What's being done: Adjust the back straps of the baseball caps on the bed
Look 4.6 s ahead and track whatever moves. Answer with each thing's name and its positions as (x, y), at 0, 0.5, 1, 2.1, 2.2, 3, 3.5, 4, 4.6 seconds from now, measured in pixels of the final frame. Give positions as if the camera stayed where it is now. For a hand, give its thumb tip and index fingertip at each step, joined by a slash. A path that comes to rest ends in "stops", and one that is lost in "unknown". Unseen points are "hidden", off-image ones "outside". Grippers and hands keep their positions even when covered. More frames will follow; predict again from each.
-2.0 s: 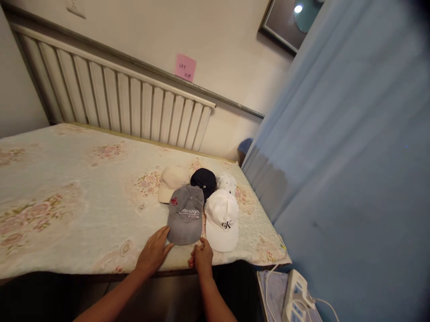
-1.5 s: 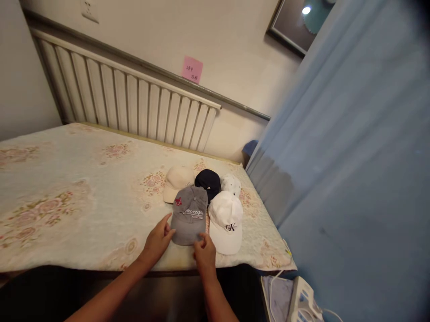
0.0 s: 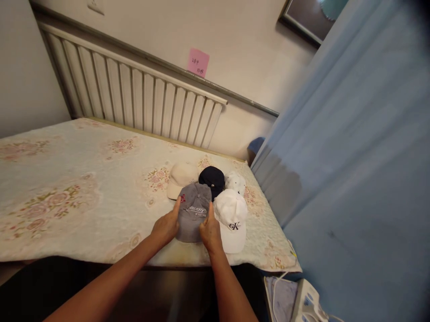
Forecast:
gray baseball cap: (194, 211) (194, 211) (193, 212) (184, 237) (180, 242) (172, 284) (175, 284) (178, 275) (179, 276)
right hand: (205, 227)/(211, 203) (205, 223)/(210, 201) (204, 226)/(209, 217) (207, 227)/(197, 224) (203, 233)/(192, 231) (189, 238)/(185, 226) (201, 225)/(198, 232) (193, 239)/(184, 237) (193, 248)/(184, 243)

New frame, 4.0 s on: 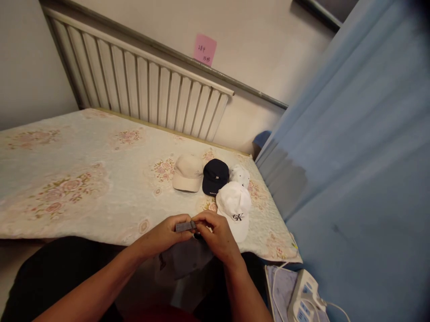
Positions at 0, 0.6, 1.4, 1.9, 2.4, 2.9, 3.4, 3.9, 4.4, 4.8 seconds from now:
gray baseball cap: (185, 258) (185, 258) (189, 262) (183, 263) (181, 266) (180, 265) (181, 267) (179, 270) (178, 273) (176, 274)
left hand: (194, 233)/(192, 233) (192, 233)/(192, 230) (192, 234)/(194, 231) (189, 234)/(195, 228) (187, 237)/(193, 232) (189, 237)/(191, 232) (188, 239)/(192, 234) (187, 239)/(190, 233) (185, 243)/(189, 238) (183, 244)/(187, 238)
right hand: (200, 225)/(191, 223) (199, 233)/(190, 228) (199, 234)/(197, 230) (199, 234)/(193, 229) (199, 236)/(193, 232) (194, 236)/(192, 231) (196, 238)/(195, 235) (195, 238)/(192, 235) (193, 242)/(193, 239) (191, 244)/(189, 239)

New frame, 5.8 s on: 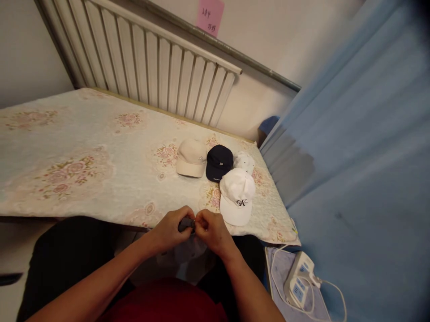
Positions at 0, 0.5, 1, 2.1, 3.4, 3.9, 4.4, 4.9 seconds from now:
gray baseball cap: (184, 252) (188, 251) (188, 253) (176, 243) (132, 172) (135, 170) (136, 168) (132, 170)
left hand: (188, 228)/(193, 224) (191, 227)/(194, 220) (193, 228)/(195, 222) (175, 202)/(175, 198) unknown
right hand: (199, 225)/(197, 226) (199, 226)/(197, 219) (207, 214)/(208, 215) (205, 206)/(204, 209) (166, 178)/(167, 176) (200, 212)/(201, 212) (238, 223)/(240, 224) (236, 210)/(240, 216)

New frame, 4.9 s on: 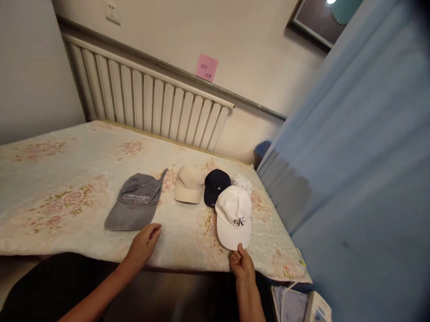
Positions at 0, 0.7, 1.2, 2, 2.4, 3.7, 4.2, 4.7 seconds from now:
white CK baseball cap: (234, 216) (206, 230) (196, 249) (202, 262) (197, 278) hidden (132, 207) (135, 200)
left hand: (161, 230)/(161, 227) (186, 216)/(193, 213) (193, 214)/(203, 219) (203, 229)/(201, 236) (193, 230)/(192, 239) unknown
right hand: (237, 240)/(241, 247) (214, 249)/(215, 250) (197, 239)/(193, 224) (215, 223)/(209, 226) (216, 220)/(209, 220) (166, 190)/(168, 189) (191, 203)/(192, 202) (190, 200)/(193, 200)

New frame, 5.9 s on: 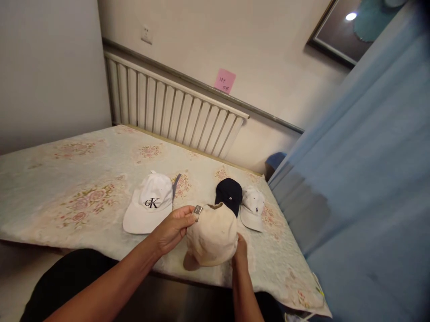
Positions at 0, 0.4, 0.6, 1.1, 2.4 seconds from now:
beige baseball cap: (212, 235) (226, 247) (224, 256) (230, 268) (228, 284)
left hand: (199, 218)/(202, 214) (222, 234)/(227, 221) (227, 240)/(232, 227) (230, 246)/(232, 237) (228, 254)/(230, 248)
right hand: (231, 231)/(230, 229) (241, 227)/(234, 224) (229, 236)/(219, 233) (231, 238)/(228, 242) (234, 232)/(235, 243)

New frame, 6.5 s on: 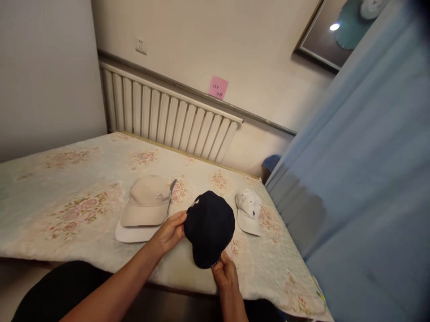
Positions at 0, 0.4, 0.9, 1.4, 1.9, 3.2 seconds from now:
black baseball cap: (210, 227) (210, 248) (216, 269) (222, 275) (218, 281) (166, 195)
left hand: (190, 215)/(194, 213) (199, 227)/(201, 223) (217, 249)/(222, 237) (222, 251)/(226, 245) (216, 244)/(215, 241) (143, 160)/(145, 159)

